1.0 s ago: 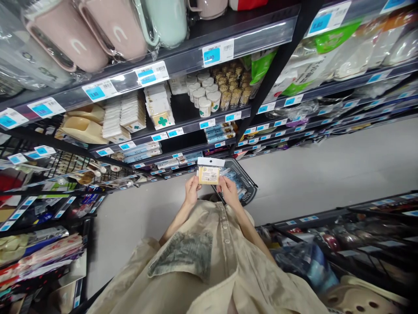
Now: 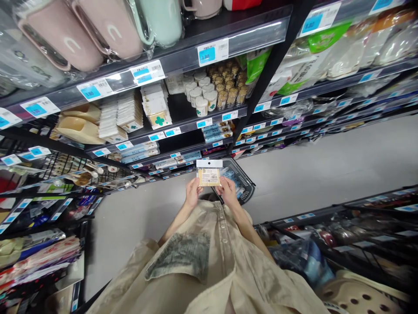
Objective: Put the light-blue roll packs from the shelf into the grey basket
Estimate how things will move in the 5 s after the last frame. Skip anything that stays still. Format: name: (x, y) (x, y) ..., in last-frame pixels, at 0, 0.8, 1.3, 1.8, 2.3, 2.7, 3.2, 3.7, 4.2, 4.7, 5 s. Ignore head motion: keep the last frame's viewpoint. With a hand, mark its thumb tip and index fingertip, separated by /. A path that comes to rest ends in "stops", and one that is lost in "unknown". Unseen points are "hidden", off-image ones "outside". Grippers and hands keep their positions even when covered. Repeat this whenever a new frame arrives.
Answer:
flat toothpick pack with green clover label: (209, 174) (211, 171) (213, 175) (211, 176) (202, 174) (208, 174) (201, 176) (185, 175) (184, 175) (205, 177) (188, 161)
left hand: (199, 178)/(199, 186) (200, 176)/(198, 184) (214, 190)/(218, 183) (204, 183)/(202, 181) (192, 181)/(192, 184) (198, 180)/(197, 183) (191, 175)/(194, 177) (180, 171)/(185, 175) (183, 170)/(187, 176) (202, 180)/(198, 178) (186, 163)/(181, 163)
right hand: (220, 177)/(221, 187) (223, 176)/(224, 187) (218, 180)/(220, 190) (208, 185)/(207, 191) (213, 179)/(212, 182) (218, 177)/(217, 181) (214, 178)/(212, 179) (214, 179)/(209, 182) (215, 178)/(208, 181) (211, 179)/(213, 171) (209, 181)/(211, 172)

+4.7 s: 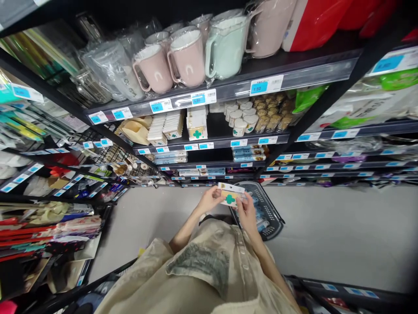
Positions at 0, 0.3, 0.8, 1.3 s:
flat toothpick pack with green clover label: (231, 195) (217, 175) (195, 132) (197, 132)
left hand: (227, 198)/(223, 195) (214, 177)/(209, 175) (191, 134)/(188, 132) (193, 135)/(188, 130)
right hand: (237, 199)/(239, 192) (234, 201)/(237, 192) (234, 208)/(233, 203) (234, 211)/(232, 207)

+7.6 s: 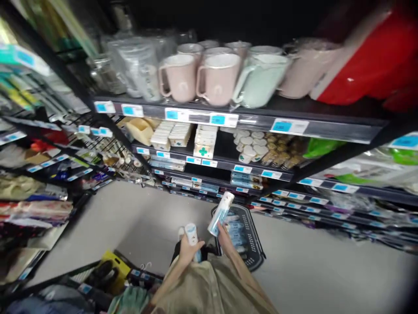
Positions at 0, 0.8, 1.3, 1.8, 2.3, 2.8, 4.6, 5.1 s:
light-blue roll pack: (193, 241) (141, 227) (132, 234) (136, 226) (171, 231) (209, 231) (208, 253) (211, 250)
light-blue roll pack: (221, 214) (167, 216) (158, 222) (163, 219) (202, 223) (238, 229) (243, 156) hidden
left hand: (204, 242)/(198, 231) (146, 221)/(144, 222) (135, 224)/(138, 222) (143, 223)/(144, 218) (176, 239)/(185, 216) (217, 234)/(221, 225) (234, 155)/(235, 153) unknown
right hand: (216, 223)/(213, 219) (188, 214)/(190, 208) (173, 218)/(177, 212) (177, 216)/(183, 212) (201, 225)/(204, 225) (211, 239)/(222, 225) (202, 253)/(204, 252) (205, 251)/(204, 250)

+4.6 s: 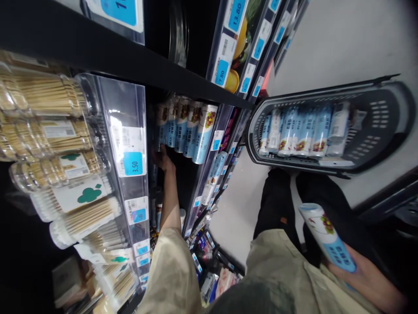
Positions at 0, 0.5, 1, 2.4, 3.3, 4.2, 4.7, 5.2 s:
light-blue roll pack: (329, 237) (325, 234) outside outside outside outside outside outside
right hand: (326, 259)/(325, 244) (323, 257)/(321, 244) outside unknown

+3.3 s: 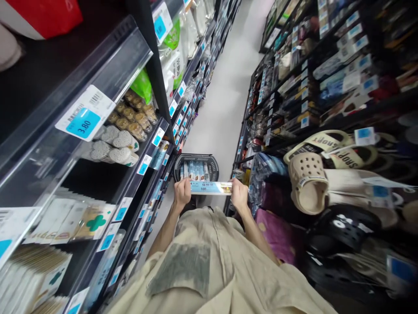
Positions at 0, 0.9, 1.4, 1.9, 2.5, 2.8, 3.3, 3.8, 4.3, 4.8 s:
light-blue roll pack: (210, 188) (212, 269) (213, 273) (206, 265) (205, 258) (203, 259) (205, 260) (205, 260) (207, 262) (222, 267)
left hand: (190, 180)/(194, 184) (195, 263)/(194, 260) (210, 284)/(200, 266) (192, 261)/(188, 254) (191, 251)/(186, 244) (188, 248)/(185, 244) (190, 251)/(187, 246) (189, 253)/(186, 246) (194, 257)/(190, 252) (212, 268)/(207, 258)
right hand: (234, 181)/(226, 186) (225, 271)/(220, 264) (221, 272)/(221, 269) (217, 268)/(213, 257) (218, 264)/(215, 256) (218, 267)/(216, 259) (220, 265)/(218, 258) (219, 265)/(217, 259) (221, 266)/(220, 261) (234, 268)/(230, 255)

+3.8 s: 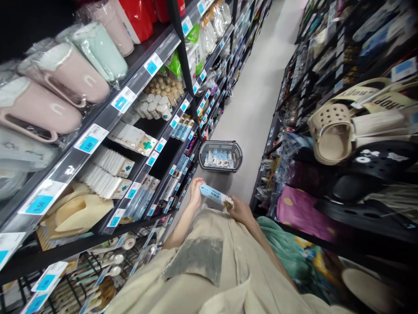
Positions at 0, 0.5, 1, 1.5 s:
light-blue roll pack: (216, 196) (218, 197) (232, 205) (217, 188)
left hand: (202, 182)/(201, 180) (206, 184)/(204, 183) (220, 196)/(218, 193) (207, 192)/(203, 186)
right hand: (230, 207)/(229, 204) (231, 207)/(231, 205) (245, 213)/(242, 204) (243, 203)/(241, 196)

